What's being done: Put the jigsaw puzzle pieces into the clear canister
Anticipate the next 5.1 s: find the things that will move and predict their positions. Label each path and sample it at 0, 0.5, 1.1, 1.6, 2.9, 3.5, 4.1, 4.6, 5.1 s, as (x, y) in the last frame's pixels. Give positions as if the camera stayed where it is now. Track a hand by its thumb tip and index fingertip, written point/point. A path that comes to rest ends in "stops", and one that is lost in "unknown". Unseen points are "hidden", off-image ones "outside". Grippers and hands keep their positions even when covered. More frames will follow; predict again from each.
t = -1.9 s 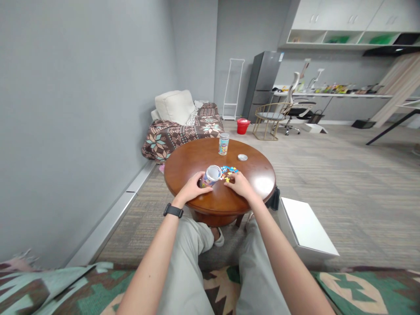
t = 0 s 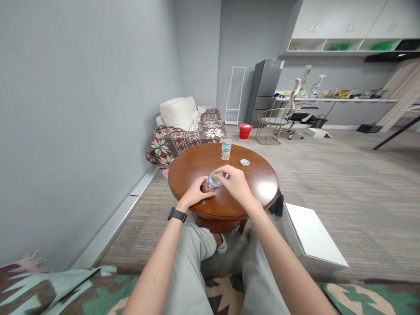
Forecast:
colorful jigsaw puzzle pieces: (230, 176) (229, 175) (226, 176) (229, 176) (230, 177) (231, 177) (228, 176) (229, 185) (229, 176)
right hand: (217, 174)/(214, 174) (223, 182)/(222, 180) (226, 184)/(224, 181) (225, 184)/(223, 182) (222, 186)/(222, 185) (222, 185)/(221, 183) (229, 177)/(228, 179) (219, 166)/(214, 167) (230, 185)/(229, 187)

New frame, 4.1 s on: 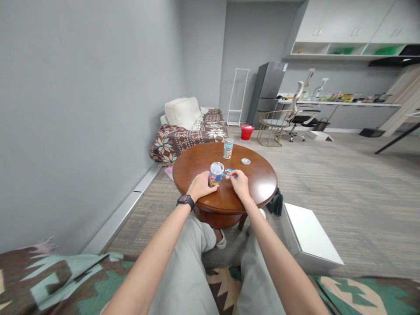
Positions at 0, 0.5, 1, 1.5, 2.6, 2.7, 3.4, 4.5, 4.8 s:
right hand: (230, 174)/(230, 175) (221, 163)/(217, 163) (231, 182)/(231, 184) (220, 165)/(215, 165) (228, 176)/(226, 173) stops

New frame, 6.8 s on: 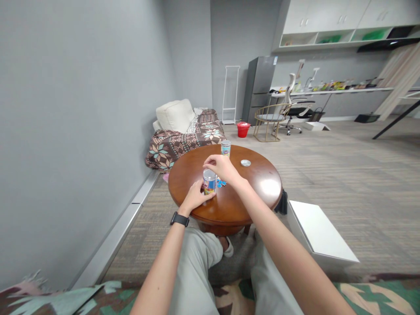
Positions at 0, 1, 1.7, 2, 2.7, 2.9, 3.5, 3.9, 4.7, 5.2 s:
right hand: (205, 165)/(204, 165) (219, 183)/(214, 184) (217, 183)/(213, 183) (218, 183)/(215, 184) (216, 186)/(215, 185) (215, 186)/(213, 185) (218, 187)/(214, 186) (222, 171)/(221, 169) (208, 169)/(201, 169) (223, 192)/(224, 186)

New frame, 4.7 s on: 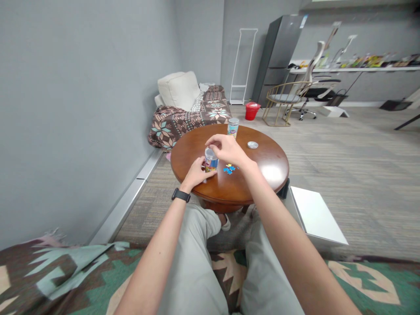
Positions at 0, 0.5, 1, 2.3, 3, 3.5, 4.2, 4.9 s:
colorful jigsaw puzzle pieces: (230, 168) (229, 167) (228, 165) (229, 165) (232, 158) (228, 165) (226, 162) (226, 162)
right hand: (213, 147)/(205, 147) (226, 172)/(227, 166) (231, 169)/(226, 169) (229, 157)/(226, 153) (226, 167)/(224, 168) (226, 168)/(223, 164) (225, 169)/(221, 169) (222, 172)/(223, 171)

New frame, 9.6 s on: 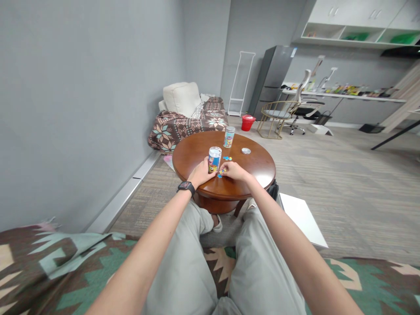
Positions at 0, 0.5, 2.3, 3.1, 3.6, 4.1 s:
colorful jigsaw puzzle pieces: (221, 172) (226, 159) (225, 157) (228, 147) (224, 163) hidden
left hand: (215, 173)/(212, 161) (216, 173)/(212, 161) (218, 160)/(217, 160) (213, 145)/(212, 145) (208, 151)/(212, 143) (216, 172)/(212, 164)
right hand: (222, 173)/(221, 172) (221, 146)/(216, 146) (224, 160)/(224, 158) (229, 147)/(226, 145) (223, 148)/(215, 146) unknown

